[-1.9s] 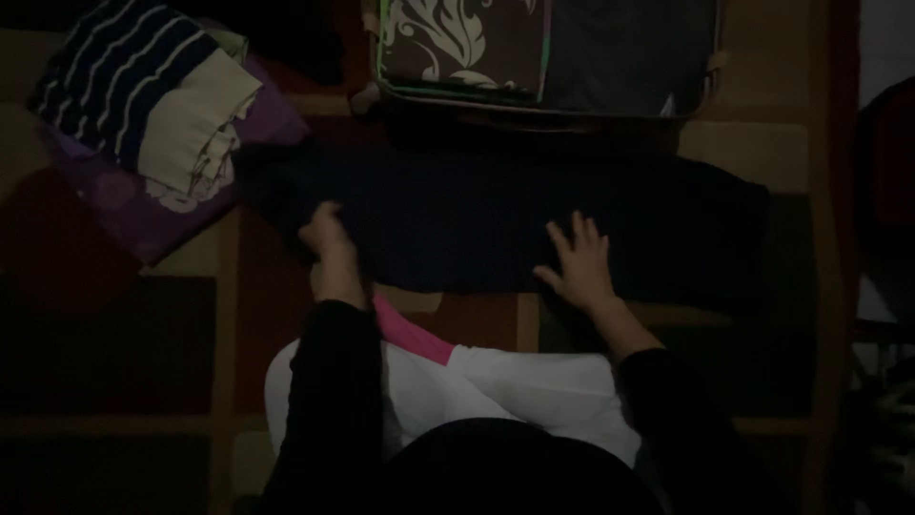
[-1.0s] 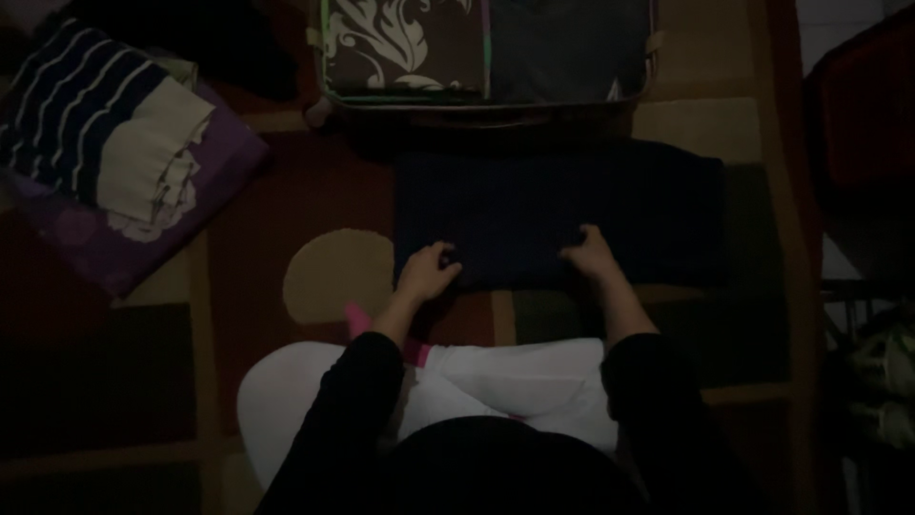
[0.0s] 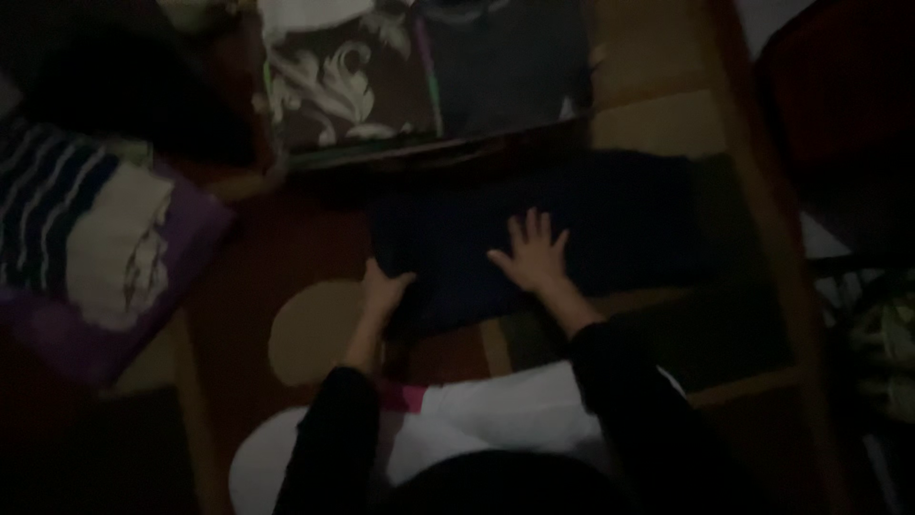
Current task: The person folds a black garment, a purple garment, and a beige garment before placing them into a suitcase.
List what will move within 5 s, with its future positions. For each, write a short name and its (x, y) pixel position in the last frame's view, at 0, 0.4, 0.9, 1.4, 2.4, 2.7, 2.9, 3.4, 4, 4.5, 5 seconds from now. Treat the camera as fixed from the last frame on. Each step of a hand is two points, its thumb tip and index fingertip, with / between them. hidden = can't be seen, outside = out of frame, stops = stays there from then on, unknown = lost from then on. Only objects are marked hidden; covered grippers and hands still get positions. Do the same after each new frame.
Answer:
dark navy garment: (529, 240) (597, 224) (618, 205) (623, 225) (457, 273) (460, 269) (459, 271) (465, 268) (456, 277) (467, 277) (444, 278)
left hand: (416, 269)/(382, 245) (551, 292)/(550, 249) (505, 316)/(496, 296) (459, 336)/(455, 326) (403, 345)/(417, 303) (405, 345)/(418, 305) (404, 333)/(419, 304) (387, 327)/(397, 298) (392, 288)/(379, 267) (413, 236)/(392, 216) (414, 322)/(412, 290)
right hand: (489, 253)/(516, 217) (553, 206)/(554, 188) (662, 232)/(725, 226) (684, 258)/(707, 259) (569, 299)/(587, 268) (539, 288)/(552, 262) (532, 293)/(555, 259) (527, 269)/(530, 229) (515, 292)/(527, 269) (514, 289)/(524, 264) (516, 292)/(516, 265)

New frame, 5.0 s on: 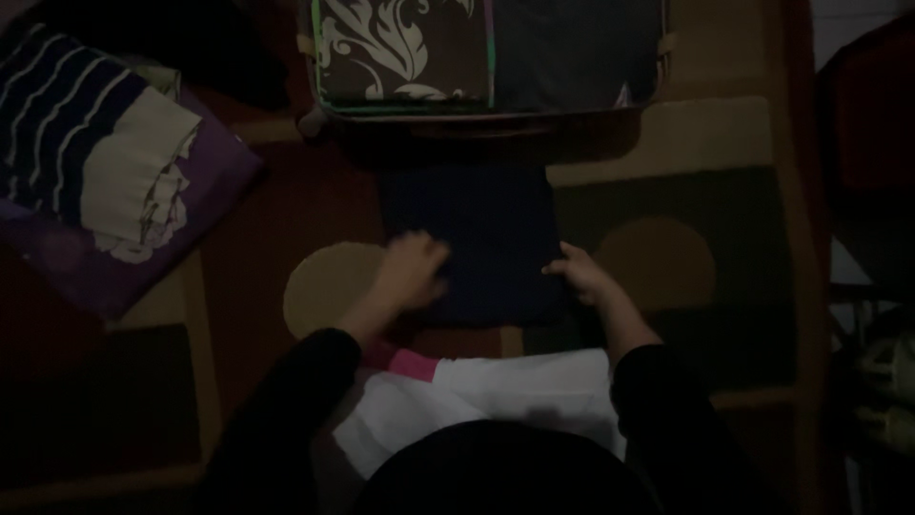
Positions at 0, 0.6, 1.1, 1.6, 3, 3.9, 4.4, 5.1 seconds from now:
dark navy garment: (472, 246) (472, 245) (463, 240) (471, 258) outside outside outside outside
left hand: (437, 286)/(439, 254) (452, 266)/(445, 243) (450, 214)/(399, 169) (444, 287)/(430, 273) (469, 75)/(445, 36) (469, 69)/(472, 40) (468, 190)/(469, 130) (200, 202)/(182, 202)
right hand: (543, 269)/(545, 243) (529, 241)/(547, 203) (474, 224)/(503, 182) (523, 291)/(533, 263) (598, 75)/(644, 33) (604, 62)/(627, 37) (507, 157)/(530, 111) (400, 270)/(398, 242)

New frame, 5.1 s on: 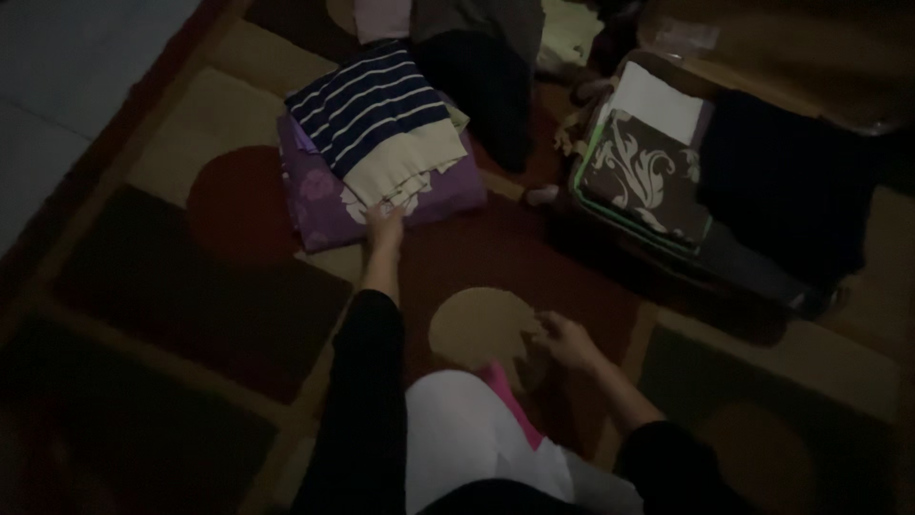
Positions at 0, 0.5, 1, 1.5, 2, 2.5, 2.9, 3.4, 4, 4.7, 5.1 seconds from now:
navy and cream striped sweater: (372, 123) (376, 107) (467, 194) (619, 382) (695, 427) (433, 244) (317, 292) stops
bright purple garment: (303, 139) (303, 139) (303, 139) (303, 139) (303, 139) (303, 139) (303, 139) (303, 139) (485, 224) outside outside
beige and green patterned garment: (456, 117) (456, 117) (456, 117) (456, 117) (456, 117) (456, 117) (456, 117) (456, 117) (497, 205) (542, 400) (596, 378)
left hand: (401, 207)/(383, 200) (391, 169)/(386, 177) (577, 296)/(554, 285) (566, 354)/(587, 313) (521, 328)/(533, 305) (313, 234)/(296, 205) (381, 187)/(368, 171) (384, 135)/(370, 126) (476, 272)/(480, 264) outside/(653, 511) (557, 400)/(565, 366)
right hand: (535, 338)/(539, 314) (531, 321)/(532, 308) (561, 289)/(598, 241) (677, 440)/(673, 406) (800, 458)/(794, 420) (536, 264)/(546, 244) (492, 283)/(502, 267) (490, 289)/(511, 275) (560, 297)/(581, 286) (644, 450)/(640, 422) (712, 447)/(686, 425)

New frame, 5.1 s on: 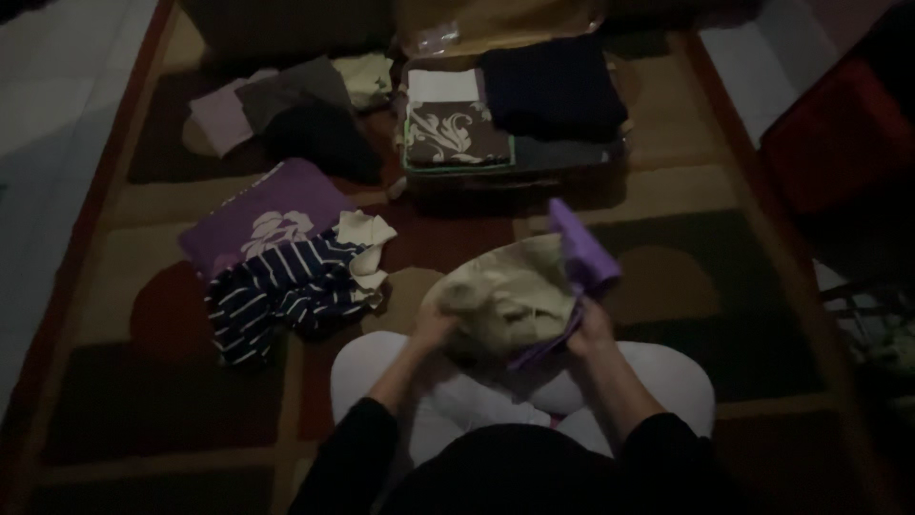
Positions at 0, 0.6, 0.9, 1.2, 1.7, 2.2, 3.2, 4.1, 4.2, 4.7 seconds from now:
bright purple garment: (579, 272) (543, 276) (552, 284) (500, 265) (516, 270) (501, 264) (506, 262) (501, 268) (500, 259) (489, 222)
beige and green patterned garment: (503, 298) (309, 267) stops
left hand: (459, 315)/(456, 289) (443, 282)/(434, 258) (478, 277)/(466, 259) (517, 293)/(509, 290) (420, 234)/(417, 237) (474, 329)/(467, 308) (496, 325)/(480, 282) (456, 281)/(454, 259) (442, 268)/(436, 245) (347, 171)/(342, 171)
right hand: (575, 287)/(555, 284) (568, 275)/(539, 273) (566, 271)/(539, 273) (536, 298)/(526, 294) (615, 227)/(610, 228) (572, 293)/(580, 280) (562, 282)/(560, 282) (546, 306)/(555, 303) (554, 279)/(556, 277) (646, 174)/(660, 157)

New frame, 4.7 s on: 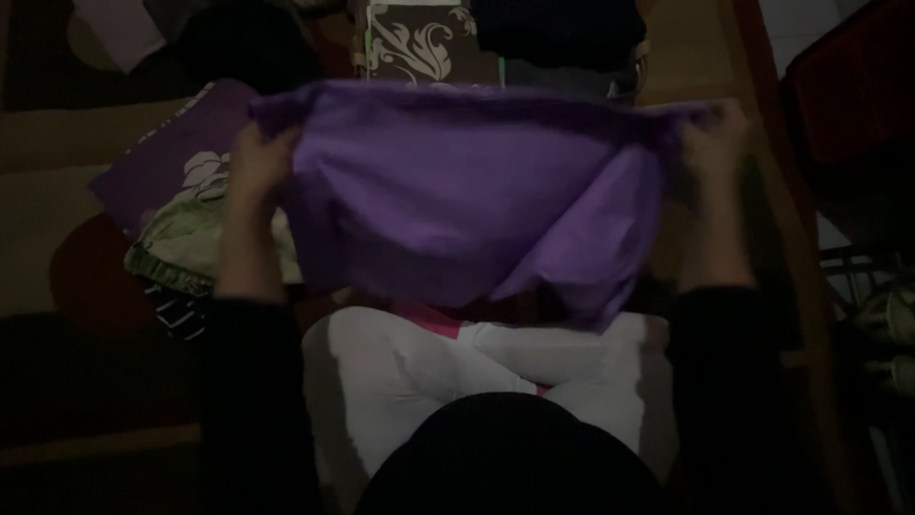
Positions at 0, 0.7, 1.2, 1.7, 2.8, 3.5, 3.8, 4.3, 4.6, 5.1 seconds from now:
bright purple garment: (479, 193) (451, 233) (507, 218) (513, 216) (450, 214) (463, 217) (475, 212) (486, 217) (492, 248) (536, 265)
left hand: (289, 126)/(282, 122) (349, 282)/(328, 273) (337, 251)/(300, 240) (353, 239)/(351, 240) (350, 236)/(329, 224) (387, 236)/(379, 233) (401, 237)/(393, 233) (474, 257)/(483, 251) (462, 241)/(459, 247) (488, 274)/(482, 254)
right hand: (668, 123)/(687, 100) (569, 294)/(574, 274) (707, 232)/(735, 258) (644, 243)/(641, 252) (538, 249)/(542, 235) (563, 237)/(562, 223) (519, 242)/(526, 239) (548, 234)/(543, 213) (561, 232)/(579, 209) (586, 223)/(593, 223)

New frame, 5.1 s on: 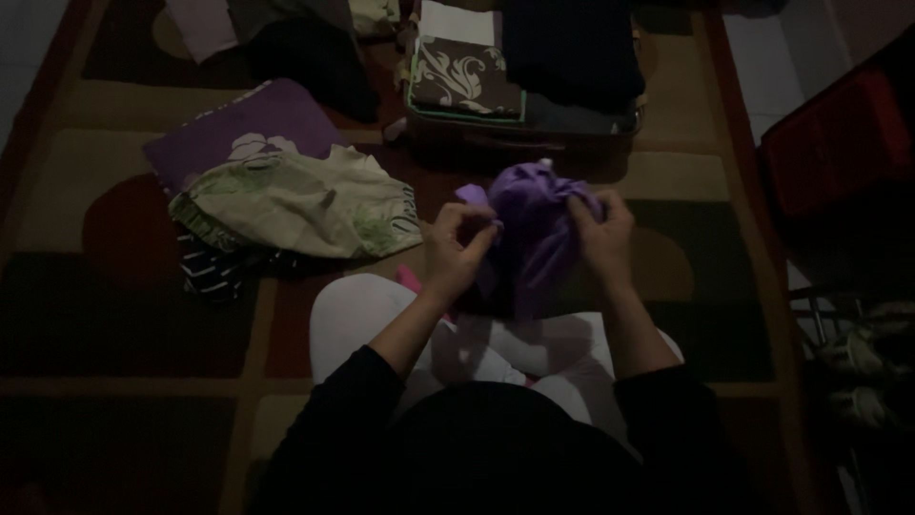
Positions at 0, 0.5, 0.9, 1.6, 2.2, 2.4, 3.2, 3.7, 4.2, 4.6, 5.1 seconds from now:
bright purple garment: (532, 229) (513, 239) (511, 242) (595, 178) (555, 190) (542, 182) (516, 242) (509, 226) (506, 226) (511, 230) (498, 203)
left hand: (491, 228)/(488, 209) (488, 245)/(477, 187) (505, 248)/(495, 205) (397, 235)/(401, 220) (363, 122)/(375, 111) (390, 108)/(401, 94) (411, 266)/(422, 265) (395, 243)/(407, 232) (390, 235)/(399, 224) (400, 231)/(411, 216) (387, 156)/(398, 143)
right hand: (576, 201)/(582, 203) (544, 222)/(541, 213) (525, 219)/(521, 204) (781, 119)/(788, 112) (785, 179)/(780, 181) (750, 149)/(749, 145) (620, 279)/(619, 259) (578, 292)/(581, 275) (622, 257)/(620, 254) (551, 313)/(560, 283) (631, 252)/(627, 245)

